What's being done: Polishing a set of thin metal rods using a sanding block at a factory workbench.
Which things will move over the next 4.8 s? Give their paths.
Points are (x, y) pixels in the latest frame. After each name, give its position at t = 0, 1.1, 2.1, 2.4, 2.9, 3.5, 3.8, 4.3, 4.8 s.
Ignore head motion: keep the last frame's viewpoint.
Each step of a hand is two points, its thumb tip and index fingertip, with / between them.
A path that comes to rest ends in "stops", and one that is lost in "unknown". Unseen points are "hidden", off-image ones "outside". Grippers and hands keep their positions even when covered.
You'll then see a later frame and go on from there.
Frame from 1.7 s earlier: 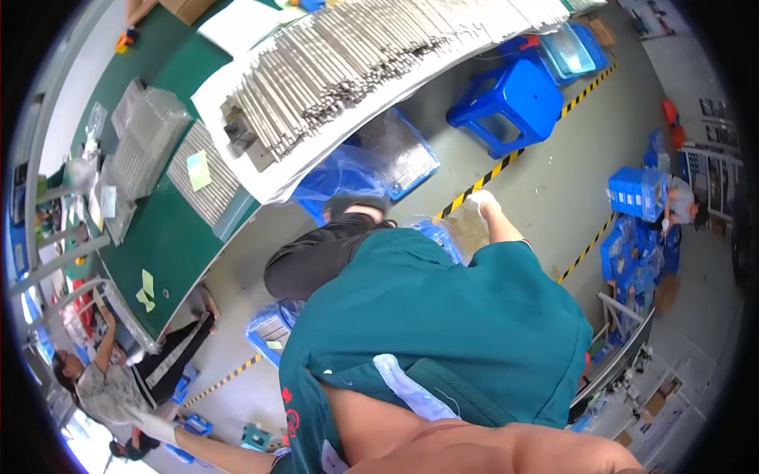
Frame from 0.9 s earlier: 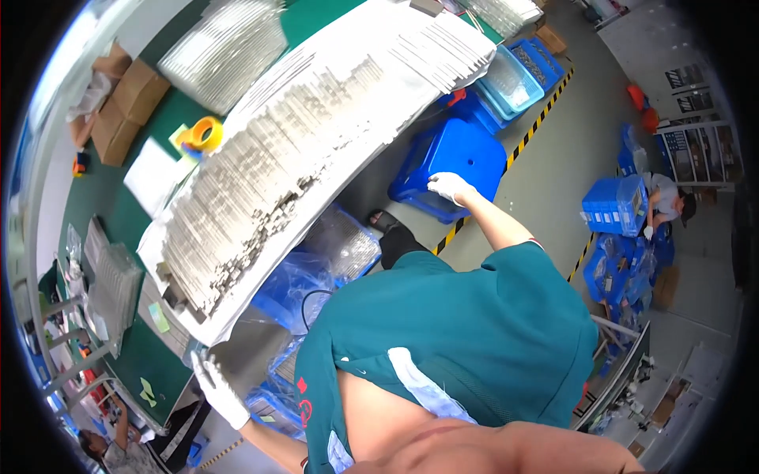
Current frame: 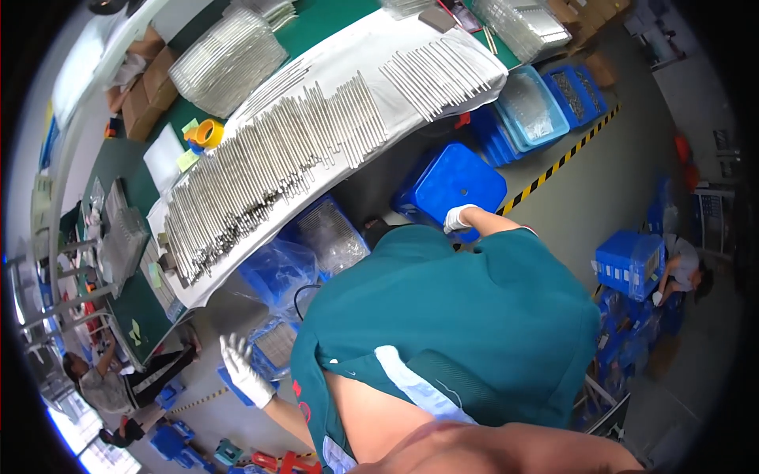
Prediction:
left hand: (225, 350)/(218, 335) (301, 186)/(289, 178) (403, 84)/(389, 74) (384, 63)/(377, 60) (389, 65)/(378, 66) (395, 72)/(383, 66) (423, 106)/(402, 95) (420, 94)/(397, 90) (415, 92)/(401, 85)
right hand: (444, 235)/(447, 232) (372, 107)/(370, 104) (446, 50)/(439, 44) (447, 55)/(441, 49) (448, 69)/(438, 66) (451, 45)/(444, 41) (452, 48)/(445, 43) (453, 53)/(444, 47) (449, 55)/(442, 53)

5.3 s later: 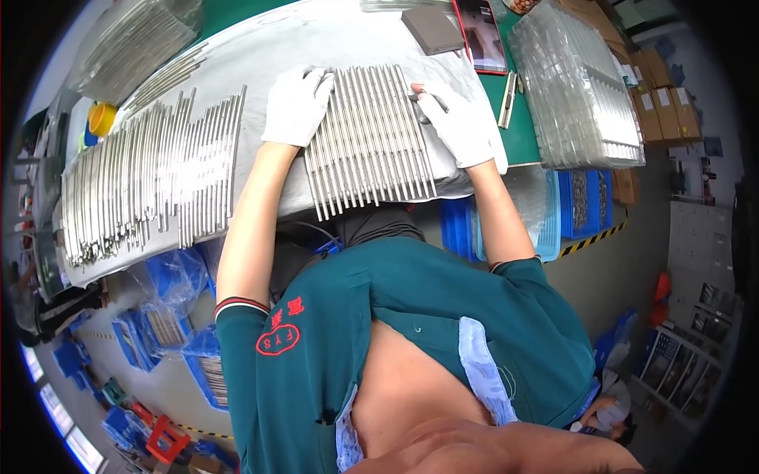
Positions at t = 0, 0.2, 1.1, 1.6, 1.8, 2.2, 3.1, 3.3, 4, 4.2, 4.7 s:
dark gray sanding block: (433, 30) (433, 30) (413, 19) (411, 41) (435, 95) (432, 83) (413, 99) (387, 105) (401, 101) (424, 100) (395, 101)
left hand: (331, 79)/(325, 73) (330, 79)/(324, 73) (363, 77)/(353, 64) (399, 194)/(405, 151) (397, 192)/(407, 149) (403, 199)/(410, 159) (408, 206)/(405, 180) (418, 208)/(408, 180) (422, 210)/(406, 177) stops
right hand: (422, 100)/(415, 89) (426, 88)/(422, 70) (400, 36)/(431, 21) (418, 67)/(433, 28) (439, 125)/(459, 89) (447, 106)/(460, 74) (436, 105)/(410, 77) (421, 111)/(397, 83) (430, 113)/(412, 80) (446, 113)/(431, 77) (430, 112)/(411, 80)

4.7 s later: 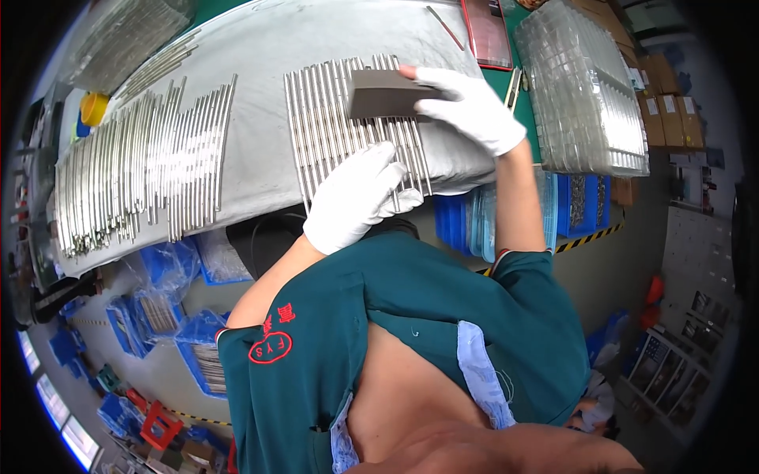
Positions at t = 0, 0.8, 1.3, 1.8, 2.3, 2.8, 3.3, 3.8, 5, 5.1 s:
dark gray sanding block: (391, 94) (418, 94) (418, 94) (433, 81) (437, 88) (404, 91) (468, 56) (440, 65) (431, 64) (434, 63)
left hand: (415, 204)/(399, 169) (391, 198)/(404, 170) (402, 198)/(404, 173) (412, 205)/(399, 168) (413, 205)/(399, 167) (416, 201)/(399, 163) (411, 203)/(403, 165) (407, 208)/(399, 152) (409, 194)/(408, 143) (411, 192)/(410, 143)
right hand: (428, 106)/(410, 72) (447, 105)/(426, 73) (439, 102)/(418, 68) (464, 103)/(456, 61) (465, 106)/(458, 68) (429, 102)/(412, 67) (477, 84)/(501, 50) (449, 91)/(471, 60) (441, 84)/(460, 53) (443, 83)/(461, 53)

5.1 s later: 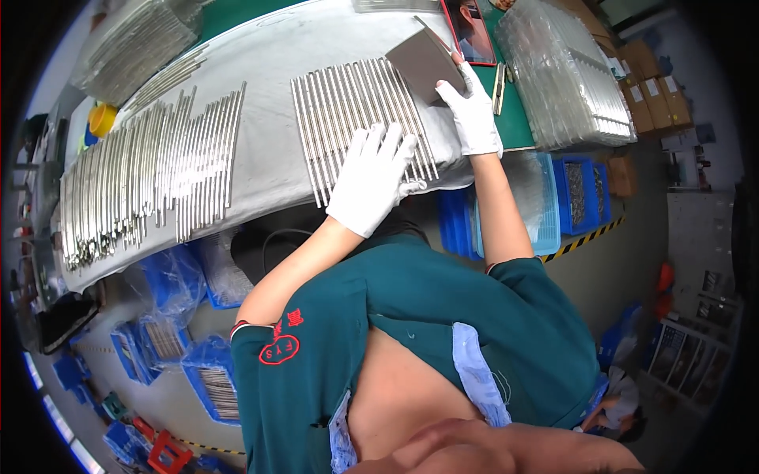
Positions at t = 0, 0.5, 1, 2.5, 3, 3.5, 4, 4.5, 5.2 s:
left hand: (416, 186)/(412, 137) (291, 161)/(281, 137) (266, 122)/(258, 104) (362, 208)/(309, 147) (372, 202)/(330, 143) (436, 192)/(434, 142) (440, 187)/(432, 138) (388, 208)/(373, 153) (297, 224)/(260, 189)
right hand: (436, 83)/(449, 55) (446, 80)/(480, 51) (449, 80)/(463, 63) (436, 88)/(449, 68) (437, 85)/(451, 63) (447, 84)/(472, 60) (448, 84)/(472, 59) (447, 83)/(469, 58) (435, 85)/(453, 57)

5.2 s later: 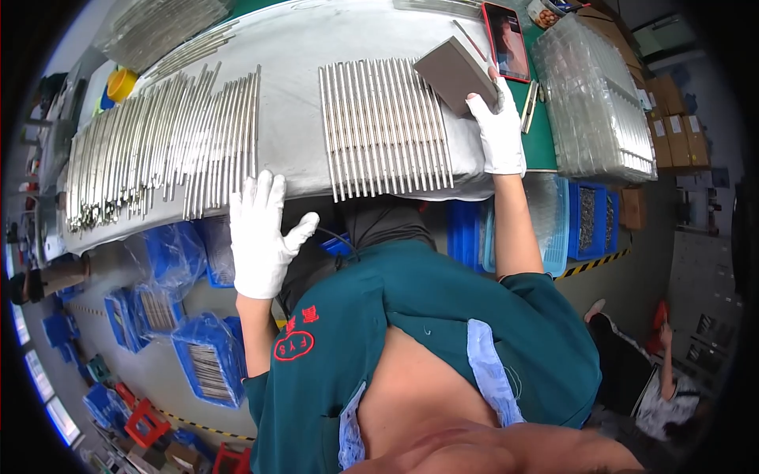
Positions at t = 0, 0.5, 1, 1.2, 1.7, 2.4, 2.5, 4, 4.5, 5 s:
dark gray sanding block: (455, 76) (455, 77) (452, 80) (447, 82) (433, 96) (427, 99) (426, 99) (419, 131) (485, 74) (489, 89)
left hand: (309, 216)/(276, 175) (291, 184)/(267, 146) (351, 189)/(321, 138) (391, 203)/(376, 153) (375, 193)/(393, 159) (382, 198)/(394, 162) (381, 199)/(394, 164) (405, 203)/(391, 193) (403, 206)/(395, 191) (403, 206)/(388, 157)
right hand: (468, 94)/(488, 68) (467, 95)/(488, 69) (461, 99)/(483, 70) (459, 101)/(482, 69) (448, 115)/(465, 70) (440, 122)/(453, 77) (439, 124)/(451, 78) (432, 144)/(418, 109) (484, 105)/(512, 70) (487, 113)/(527, 89)

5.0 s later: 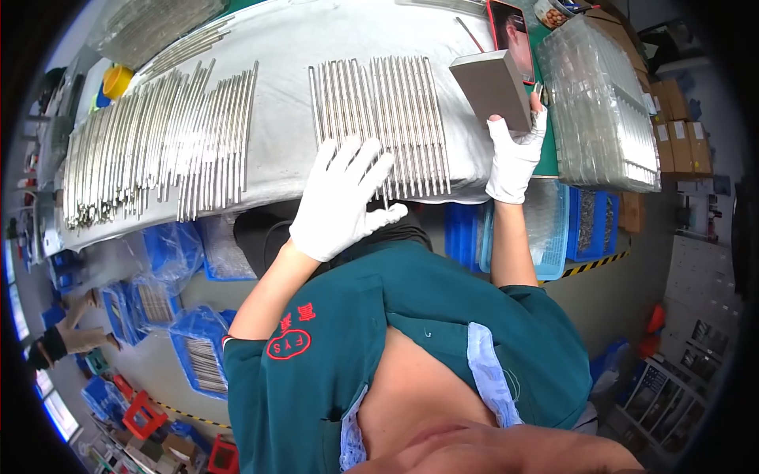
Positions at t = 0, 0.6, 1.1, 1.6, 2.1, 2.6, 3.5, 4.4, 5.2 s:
dark gray sanding block: (491, 90) (484, 87) (466, 89) (424, 78) (401, 98) (378, 99) (388, 96) (491, 94) (461, 98)
left hand: (398, 209)/(384, 159) (334, 150)/(327, 127) (373, 195)/(376, 151) (381, 198)/(383, 156) (398, 208)/(389, 168) (406, 206)/(392, 166) (404, 207)/(393, 170) (394, 211)/(385, 152) (372, 64)/(371, 50)
right hand: (488, 115)/(530, 91) (481, 115)/(518, 90) (471, 116)/(499, 85) (435, 107)/(453, 65) (419, 113)/(416, 67) (403, 115)/(389, 75) (406, 110)/(391, 74) (487, 120)/(527, 94) (465, 126)/(492, 93)

